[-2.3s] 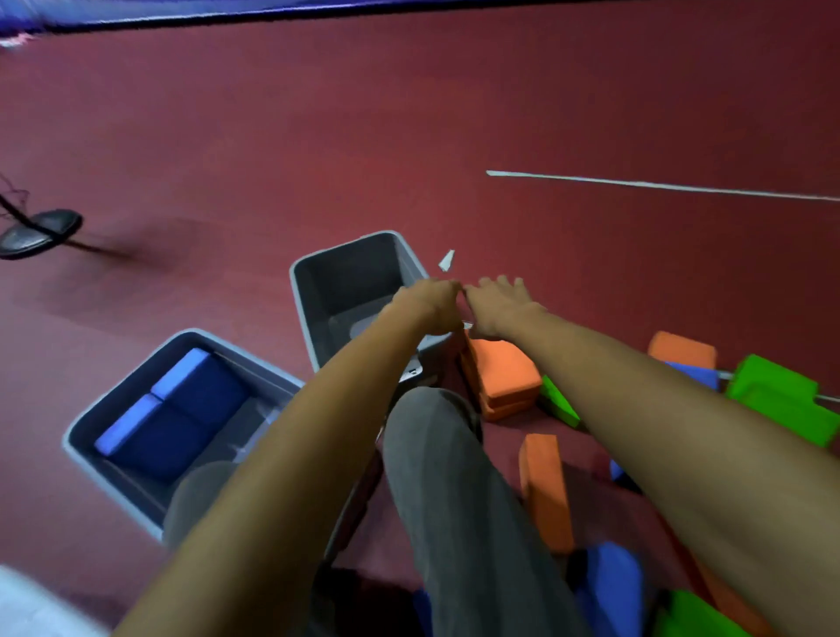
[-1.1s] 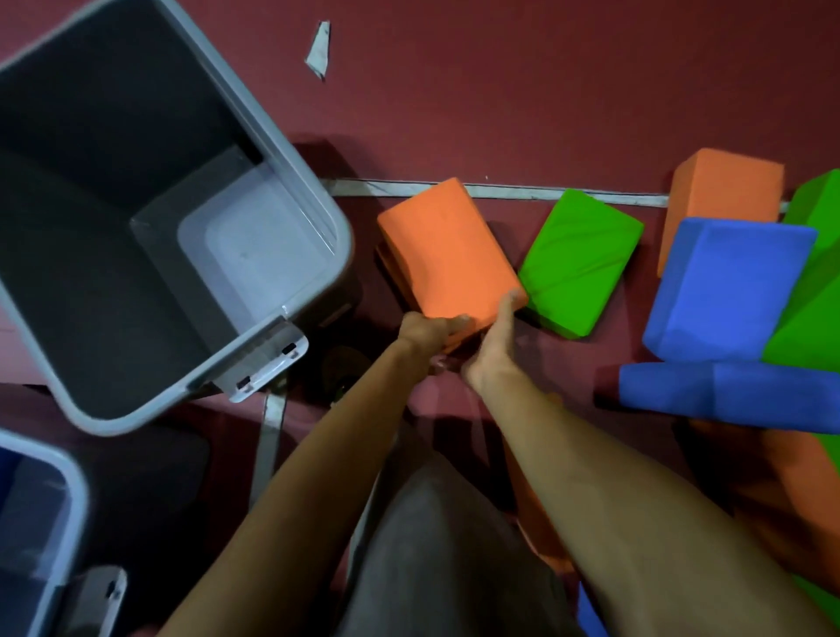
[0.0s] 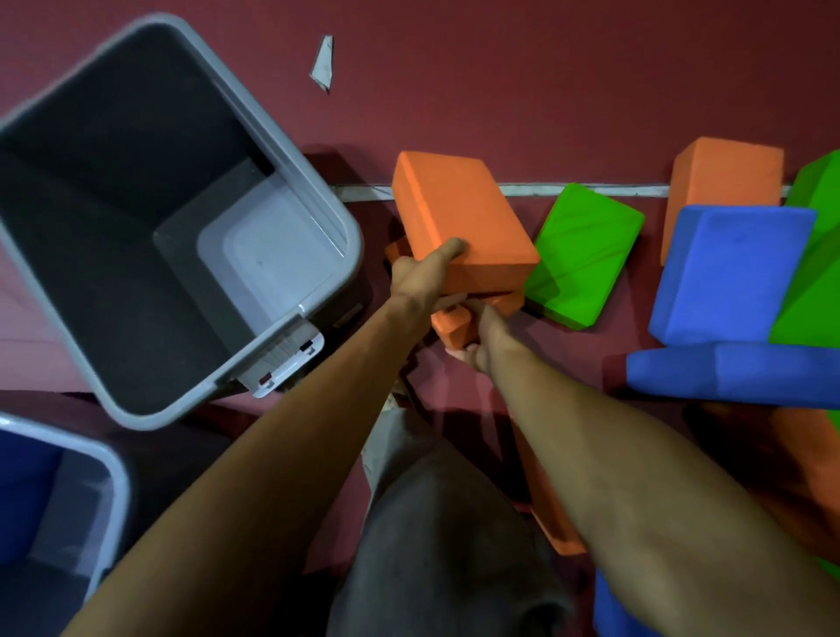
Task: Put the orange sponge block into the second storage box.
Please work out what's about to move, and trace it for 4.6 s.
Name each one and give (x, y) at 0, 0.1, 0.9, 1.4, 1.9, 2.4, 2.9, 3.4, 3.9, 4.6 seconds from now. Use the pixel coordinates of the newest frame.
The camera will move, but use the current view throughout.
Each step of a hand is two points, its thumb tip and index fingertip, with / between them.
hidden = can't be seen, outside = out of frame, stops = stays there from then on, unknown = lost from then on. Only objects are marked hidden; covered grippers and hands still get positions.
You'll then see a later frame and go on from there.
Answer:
orange sponge block: (463, 221) (468, 212) (288, 22) outside outside outside outside outside outside outside
orange sponge block: (459, 313) (473, 308) (560, 228) outside outside outside outside outside outside (22, 456)
right hand: (457, 299)/(452, 303) (459, 285)/(460, 294) (602, 276)/(679, 123) unknown

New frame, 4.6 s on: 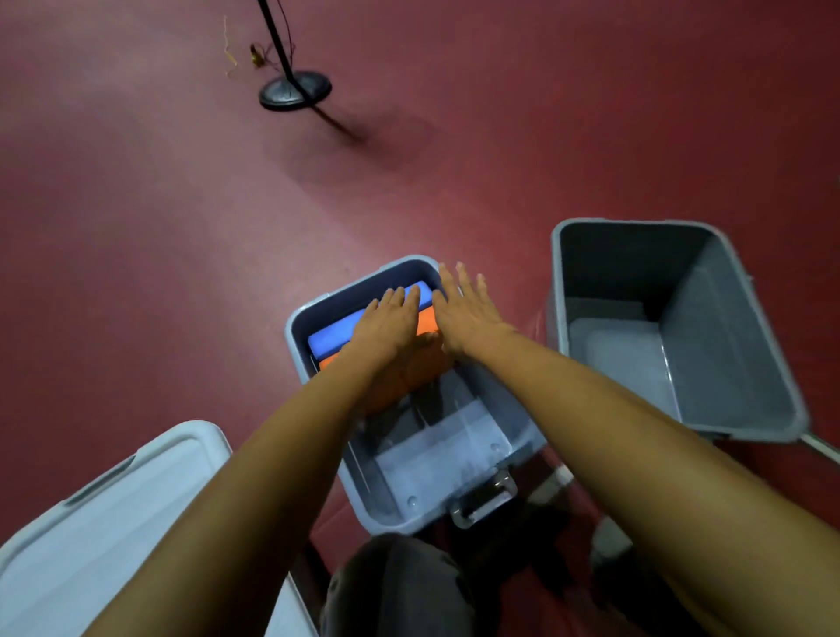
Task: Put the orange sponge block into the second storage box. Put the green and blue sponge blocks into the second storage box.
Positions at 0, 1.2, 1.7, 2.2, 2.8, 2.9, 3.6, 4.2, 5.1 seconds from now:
green sponge block: (828, 550) (828, 550) (828, 550) outside outside outside outside outside (500, 365)
blue sponge block: outside outside outside outside outside outside outside outside (674, 403)
left hand: (433, 331)/(412, 282) outside outside outside outside outside outside outside (574, 407)/(578, 328)
right hand: (446, 329)/(440, 287) outside outside outside outside outside outside outside (658, 421)/(642, 341)

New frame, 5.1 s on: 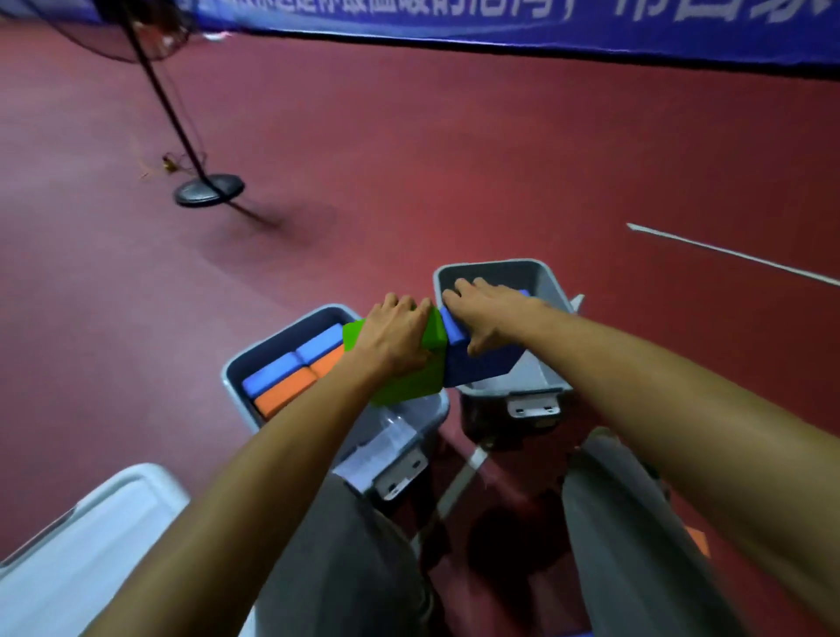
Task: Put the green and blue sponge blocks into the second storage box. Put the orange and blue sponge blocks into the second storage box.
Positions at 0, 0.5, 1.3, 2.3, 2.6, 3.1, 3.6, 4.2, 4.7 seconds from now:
green sponge block: (396, 357) (289, 398) (297, 411) (310, 424) stops
blue sponge block: (483, 341) (364, 361) (359, 369) (368, 385) (368, 386) (354, 386) stops
left hand: (428, 353)/(424, 308) (311, 377)/(295, 348) (314, 392)/(301, 365) (331, 408)/(313, 376) (330, 411)/(309, 378) (344, 397)/(325, 367) (492, 331)/(477, 292) (759, 433)/(749, 385) (828, 574)/(811, 533)
right hand: (474, 351)/(458, 308) (360, 363)/(340, 338) (346, 371)/(329, 360) (356, 405)/(325, 363) (355, 394)/(325, 364) (361, 399)/(341, 361) (496, 342)/(488, 303) (766, 446)/(777, 400) outside

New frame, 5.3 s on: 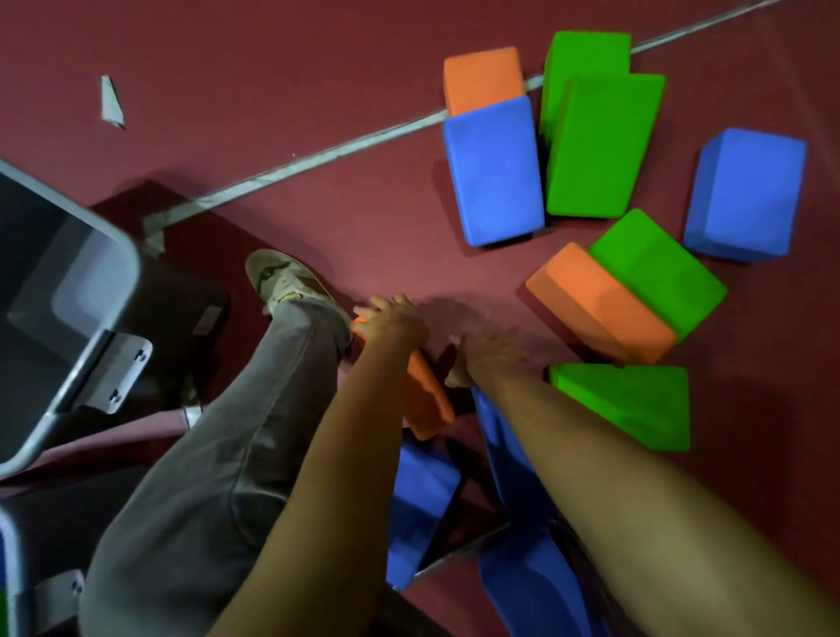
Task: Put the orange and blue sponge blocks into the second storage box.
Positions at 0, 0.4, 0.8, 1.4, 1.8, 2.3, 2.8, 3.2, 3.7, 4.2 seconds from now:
orange sponge block: (415, 384) (413, 351) (411, 309) outside outside outside outside outside outside outside
blue sponge block: (509, 453) (506, 397) (502, 330) outside outside outside outside outside outside outside

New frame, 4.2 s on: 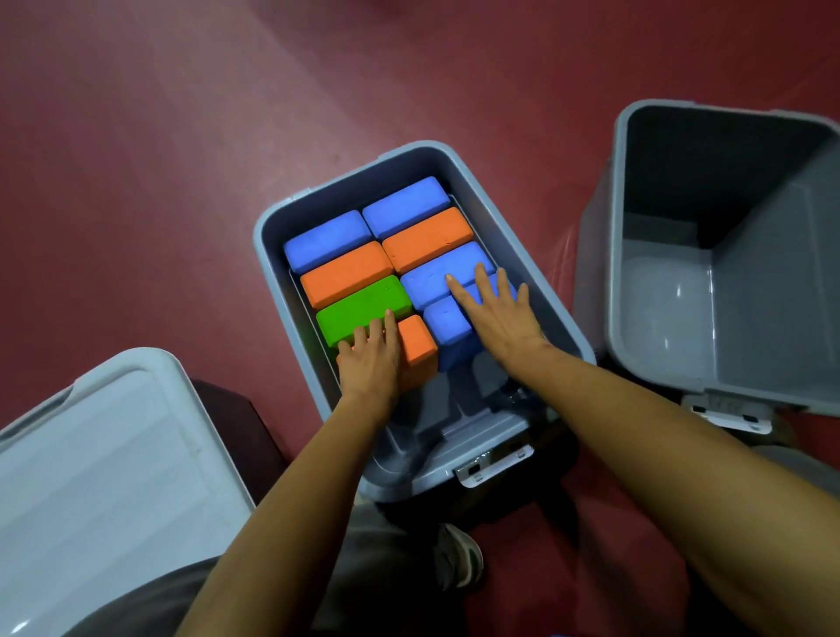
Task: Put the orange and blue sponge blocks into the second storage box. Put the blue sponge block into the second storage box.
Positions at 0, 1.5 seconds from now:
orange sponge block: (399, 352) (423, 387)
blue sponge block: (466, 319) (498, 340)
left hand: (399, 371)/(382, 314) outside/(637, 635)
right hand: (495, 321)/(459, 272) outside

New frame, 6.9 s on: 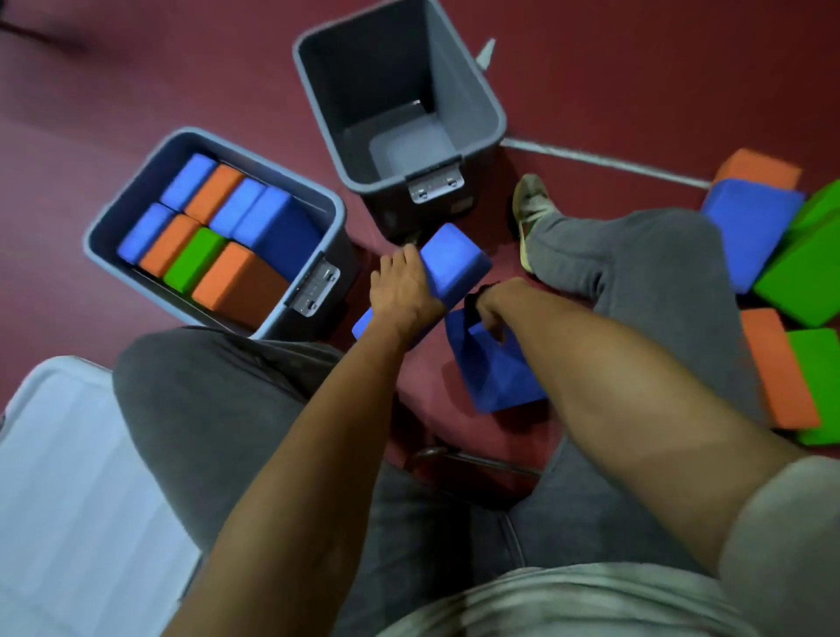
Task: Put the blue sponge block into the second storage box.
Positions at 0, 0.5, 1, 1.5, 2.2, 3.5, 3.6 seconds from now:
blue sponge block: (496, 364) (420, 263) (252, 160) (281, 211) (300, 244) (303, 253) (303, 253)
blue sponge block: (427, 282) (289, 244) (136, 250) (211, 259) (256, 289) (250, 293) (250, 293)
left hand: (442, 307)/(414, 265) (296, 248)/(236, 131) (139, 247)/(66, 224) (207, 297)/(176, 260) (266, 303)/(218, 276) (206, 238)/(173, 224) (192, 229)/(158, 219)
right hand: (497, 314)/(486, 302) (413, 233)/(372, 204) (242, 117)/(190, 93) (270, 172)/(236, 169) (306, 232)/(263, 214) (220, 223)/(208, 195) (198, 212)/(193, 186)

